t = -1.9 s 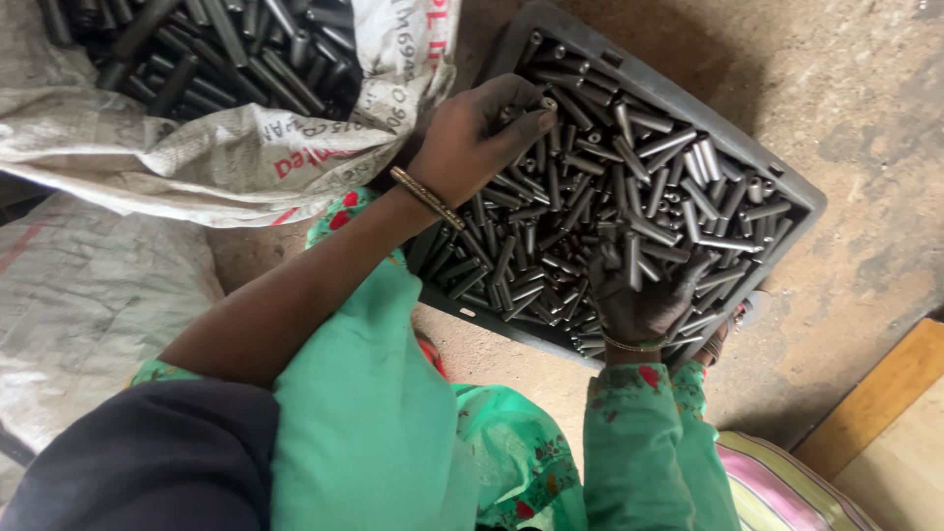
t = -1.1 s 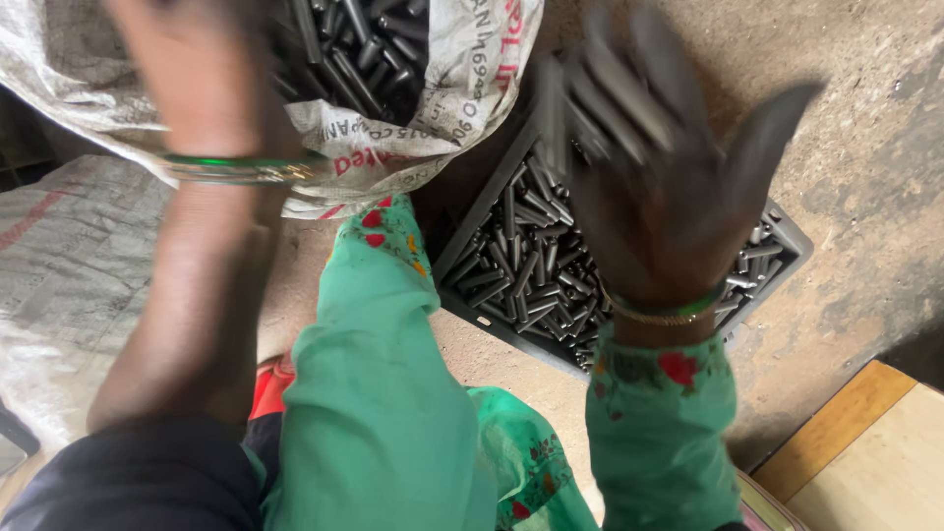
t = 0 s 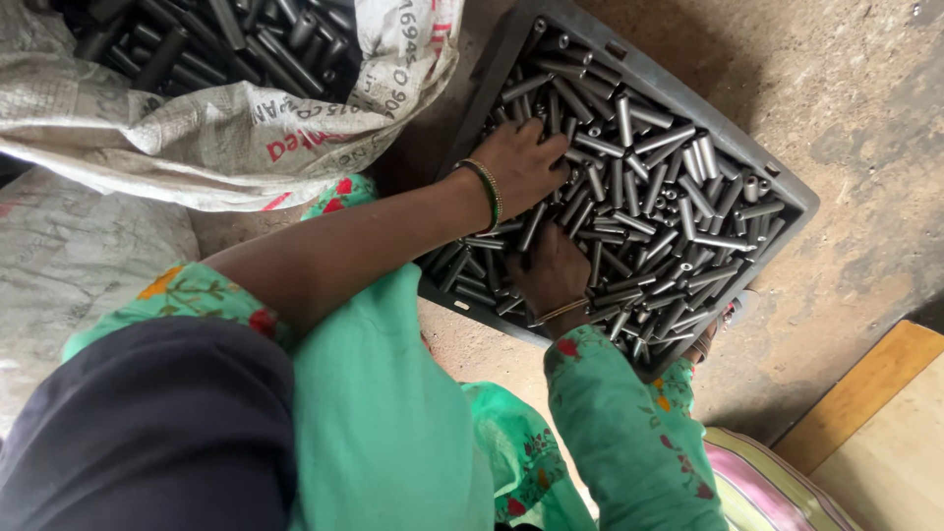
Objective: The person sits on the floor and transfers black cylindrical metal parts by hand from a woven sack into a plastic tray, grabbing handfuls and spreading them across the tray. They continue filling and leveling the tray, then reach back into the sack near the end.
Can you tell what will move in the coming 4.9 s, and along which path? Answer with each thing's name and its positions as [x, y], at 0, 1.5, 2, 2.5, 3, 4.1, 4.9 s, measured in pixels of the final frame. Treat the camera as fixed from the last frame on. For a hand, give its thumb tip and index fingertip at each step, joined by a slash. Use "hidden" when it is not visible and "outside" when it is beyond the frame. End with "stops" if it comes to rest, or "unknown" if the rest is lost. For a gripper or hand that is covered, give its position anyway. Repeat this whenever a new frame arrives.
handful of black metal cylinders: hidden hidden hidden [676, 204] [649, 263] outside hidden
right hand: [510, 253]/[538, 234] [625, 175]/[711, 132] [622, 206]/[717, 177] [648, 208]/[698, 189] [701, 280]/[657, 238] [573, 43]/outside [573, 181]/[644, 160]

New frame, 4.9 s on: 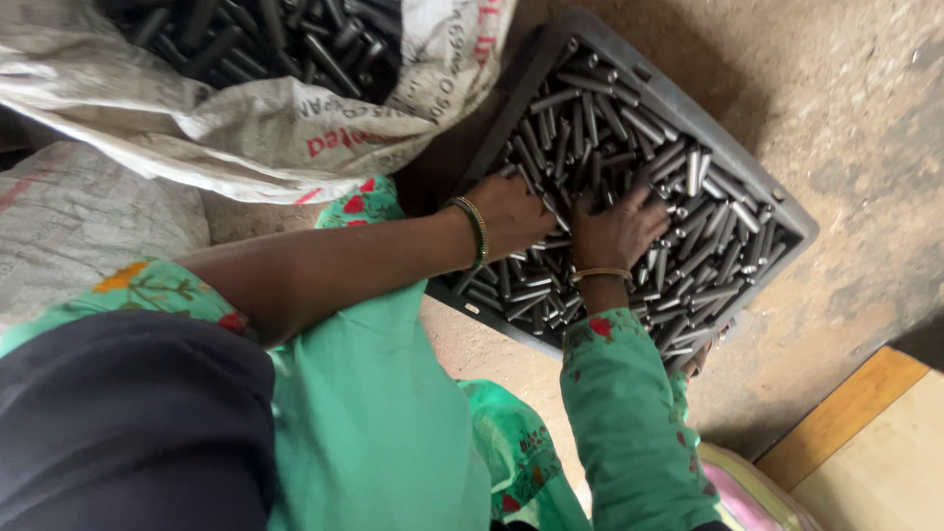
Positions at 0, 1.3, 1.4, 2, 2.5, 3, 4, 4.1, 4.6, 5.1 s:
white woven sack with red lettering: [265, 81] [265, 81] [265, 81] [265, 81] outside outside outside outside outside outside
handful of black metal cylinders: [540, 199] [362, 15] outside hidden hidden hidden hidden hidden hidden hidden
handful of black metal cylinders: [627, 192] [587, 99] hidden hidden hidden hidden hidden hidden hidden hidden
left hand: [528, 229]/[531, 223] [380, 27]/outside outside [517, 180]/[525, 124] [291, 190]/[295, 202] [230, 121]/[251, 162] [423, 101]/[387, 10] [417, 148]/[389, 99] [420, 442]/[447, 390] [403, 405]/[427, 378]
right hand: [581, 193]/[652, 178] [831, 66]/[643, 3] [789, 60]/outside [638, 161]/[642, 138] [461, 96]/[460, 104] [445, 144]/[449, 119] [682, 367]/[695, 339] [658, 388]/[672, 362] [559, 468]/[571, 456] [541, 474]/[551, 460]

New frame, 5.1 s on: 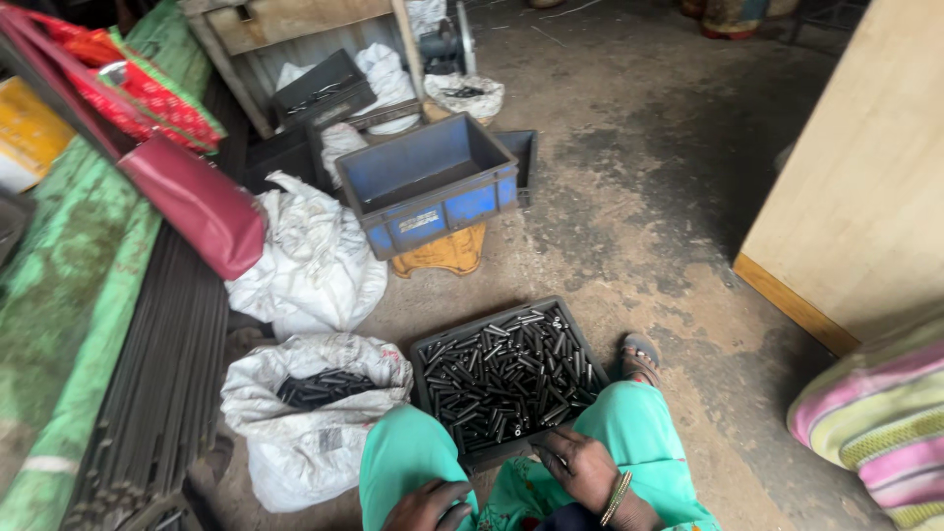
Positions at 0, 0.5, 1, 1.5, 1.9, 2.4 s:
white woven sack with red lettering: [313, 417] [313, 417] [313, 417] [313, 395] stops
left hand: [467, 509]/[468, 487] [450, 428]/[446, 410] [437, 400]/[405, 364] [383, 408]/[381, 408] [361, 421]/[345, 427] [387, 434]/[379, 421]
right hand: [543, 455]/[536, 443] [540, 447]/[533, 433] [505, 411]/[502, 399] [495, 443]/[496, 430] [488, 422]/[486, 416] [507, 410]/[509, 404]

